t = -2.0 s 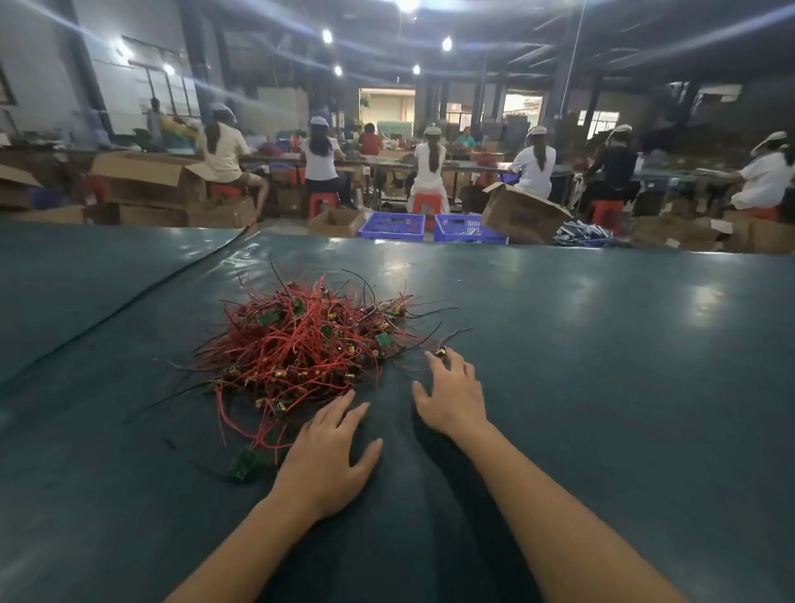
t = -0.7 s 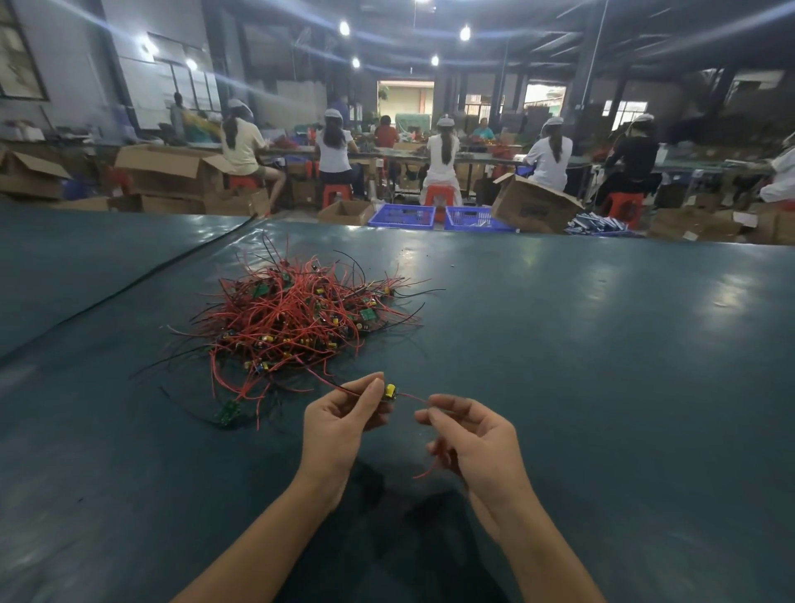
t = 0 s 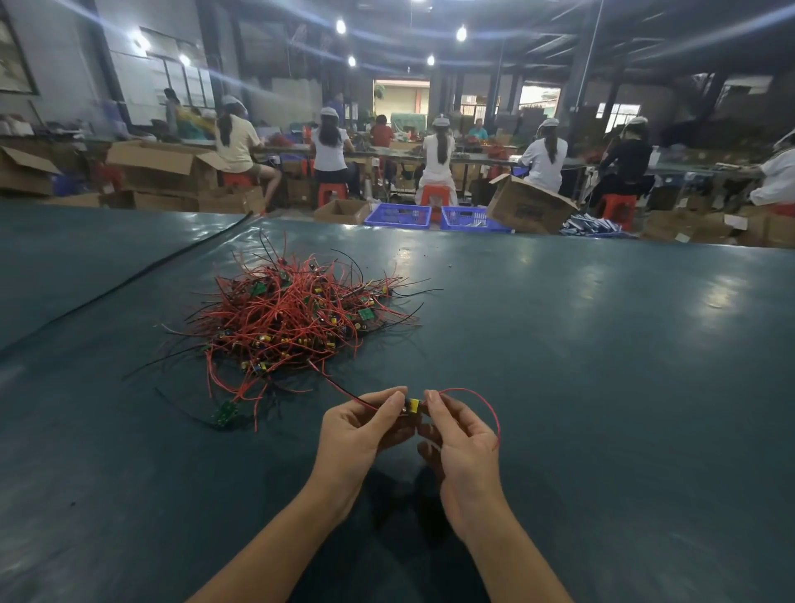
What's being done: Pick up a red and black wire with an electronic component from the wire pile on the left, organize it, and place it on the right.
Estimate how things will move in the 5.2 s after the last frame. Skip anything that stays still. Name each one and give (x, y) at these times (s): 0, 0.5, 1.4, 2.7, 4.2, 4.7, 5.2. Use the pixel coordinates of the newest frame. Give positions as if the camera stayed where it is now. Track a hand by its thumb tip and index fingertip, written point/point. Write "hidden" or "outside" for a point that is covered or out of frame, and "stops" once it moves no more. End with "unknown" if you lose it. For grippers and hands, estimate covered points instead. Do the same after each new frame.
small circuit board with red and black wires: (412, 405) (557, 347) stops
blue-yellow component with red and black wires: hidden hidden hidden (421, 316) (434, 416) (420, 410) (420, 414)
left hand: (402, 400)/(410, 391) (378, 373)/(387, 368) (365, 300)/(326, 335) (414, 329)/(431, 297) (427, 407)/(436, 409) (425, 407)/(427, 409) (442, 416)/(438, 412)
right hand: (423, 395)/(417, 399) (517, 367)/(529, 365) (491, 398)/(513, 380) (462, 344)/(438, 361) (438, 402)/(427, 396) (501, 394)/(491, 391) (434, 396)/(423, 410)

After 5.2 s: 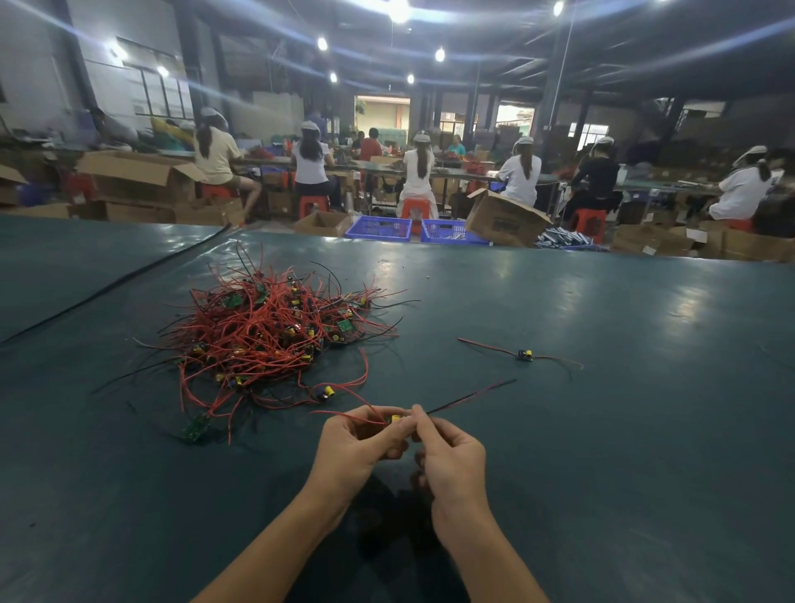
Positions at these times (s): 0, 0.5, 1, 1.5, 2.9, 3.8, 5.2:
blue-yellow component with red and black wires: (395, 421) (396, 415) (363, 393) (406, 413) (412, 421) (393, 409) (539, 406)
left hand: (415, 423)/(412, 420) (407, 417)/(407, 415) (365, 382)/(389, 385) (399, 401)/(409, 396) (417, 427)/(417, 424) (402, 412)/(407, 412) (367, 415)/(366, 374)
right hand: (409, 404)/(398, 418) (487, 396)/(473, 397) (469, 382)/(427, 398) (412, 400)/(404, 414) (469, 389)/(462, 402) (463, 384)/(454, 401) (528, 395)/(533, 382)

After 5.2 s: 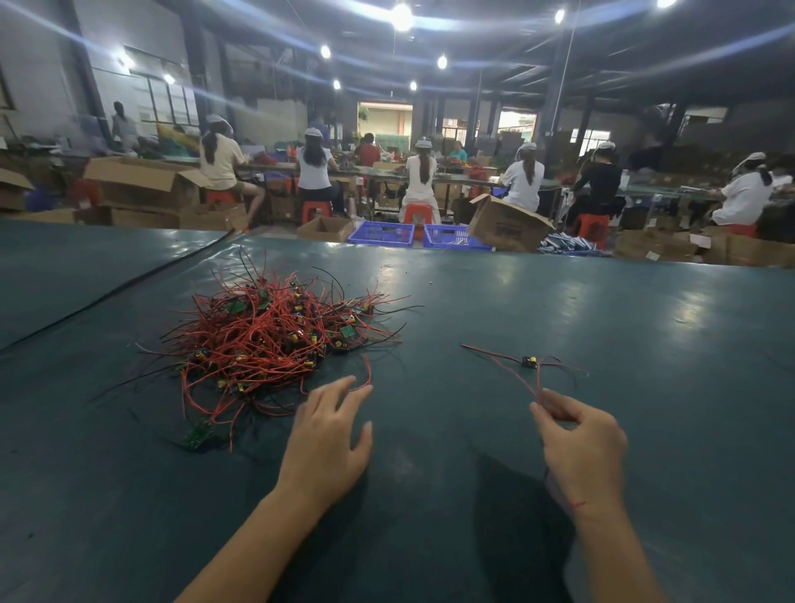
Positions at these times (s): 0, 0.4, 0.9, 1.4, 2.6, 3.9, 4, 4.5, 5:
blue-yellow component with red and black wires: (547, 416) (528, 427) (554, 458) stops
yellow-black component with red and black wires: hidden (340, 419) (368, 405) (407, 427) (413, 434) (372, 402) (367, 400) (406, 445) (424, 453)
left hand: (370, 422)/(369, 381) (345, 413)/(342, 393) (371, 415)/(374, 395) (403, 436)/(411, 413) (419, 433)/(421, 440) (378, 400)/(382, 403) (367, 393)/(380, 390) (416, 435)/(418, 415) (432, 442)/(423, 479)
right hand: (534, 403)/(539, 390) (489, 413)/(497, 397) (490, 427)/(493, 426) (415, 408)/(398, 423) (478, 403)/(474, 406) (454, 399)/(447, 402) (448, 415)/(437, 399) (403, 418)/(399, 438) (454, 406)/(447, 414)

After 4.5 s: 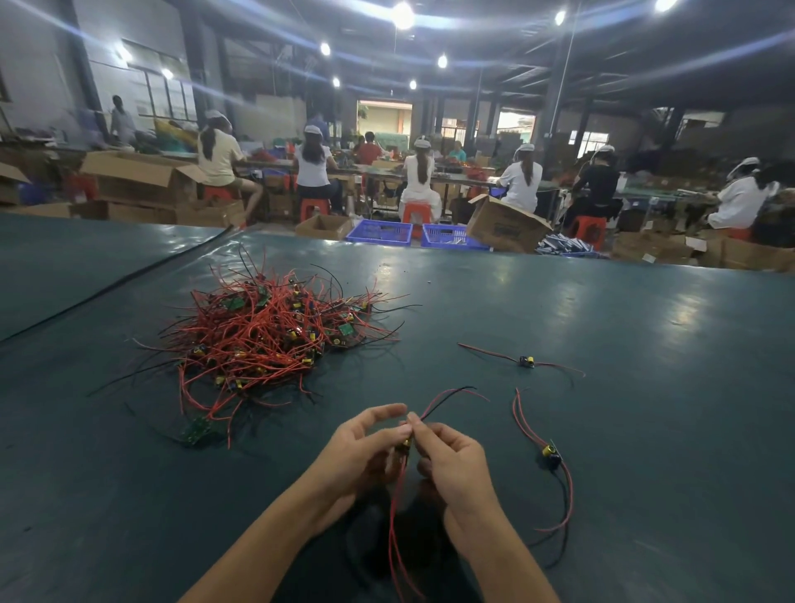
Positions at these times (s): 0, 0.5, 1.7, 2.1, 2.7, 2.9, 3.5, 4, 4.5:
yellow-black component with red and black wires: (404, 443) (422, 450) (416, 435) (477, 392) (538, 435) stops
green circuit board with red and black wires: hidden hidden hidden hidden hidden hidden (266, 380) (400, 450) (409, 469)
left hand: (414, 432)/(415, 413) (430, 439)/(420, 476) (427, 428)/(415, 470) (341, 380)/(408, 421) (287, 367)/(339, 374) (248, 356)/(303, 363) (266, 362)/(279, 367) (411, 443)/(421, 461) (423, 466)/(423, 487)
right hand: (401, 416)/(396, 435) (451, 404)/(444, 412) (445, 390)/(430, 414) (490, 387)/(477, 396) (570, 431)/(518, 423) (564, 422)/(530, 416) (521, 412)/(504, 414) (406, 413)/(396, 422) (400, 436)/(406, 421)

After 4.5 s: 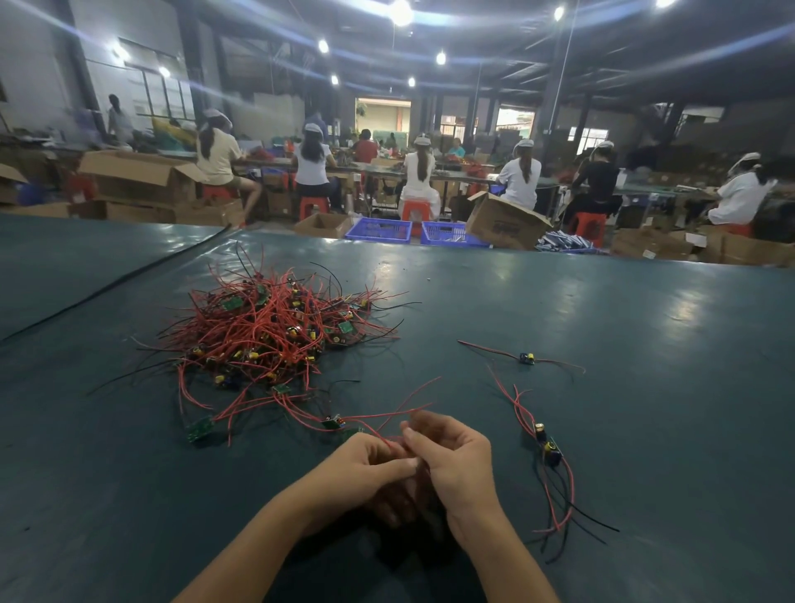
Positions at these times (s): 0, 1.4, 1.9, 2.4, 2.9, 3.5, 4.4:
green circuit board with red and black wires: (410, 466) (414, 408) (428, 401) (506, 356) (511, 361) stops
blue-yellow component with long red and black wires: (332, 423) (332, 423) hidden hidden hidden (387, 454) (451, 434)
left hand: (424, 463)/(424, 484) (392, 406)/(406, 398) (338, 376)/(366, 378) (349, 413)/(352, 390) (349, 399)/(357, 372) (413, 455)/(394, 382) (372, 428)/(371, 394)
right hand: (401, 434)/(406, 419) (423, 396)/(403, 419) (450, 396)/(437, 408) (510, 354)/(508, 360) (422, 418)/(424, 404) (398, 424)/(377, 440) (454, 402)/(430, 410)

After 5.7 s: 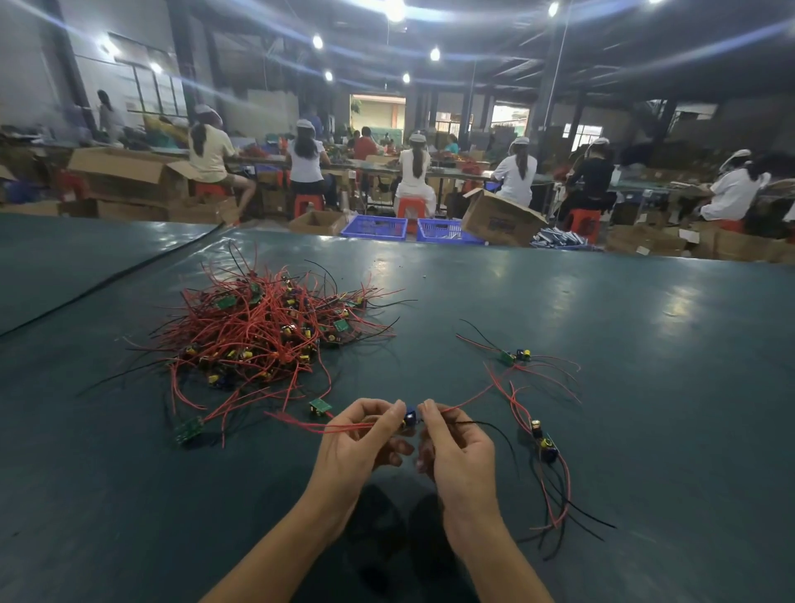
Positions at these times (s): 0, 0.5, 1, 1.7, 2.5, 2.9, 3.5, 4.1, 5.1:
blue-yellow component with long red and black wires: (409, 419) (402, 422) (397, 415) (366, 429) (371, 431) (377, 428) (364, 399) (368, 397) (413, 436)
left hand: (406, 411)/(403, 417) (416, 430)/(412, 415) (406, 422)/(407, 416) (412, 420)/(410, 433) (413, 426)/(414, 441) (416, 430)/(407, 449) (380, 400)/(383, 402) (381, 396)/(379, 404) (422, 434)/(412, 455)
right hand: (422, 404)/(411, 417) (411, 411)/(400, 422) (440, 402)/(435, 417) (452, 393)/(437, 396) (407, 405)/(389, 421) (479, 398)/(458, 403) (483, 398)/(458, 412) (460, 390)/(434, 406) (483, 383)/(464, 399)

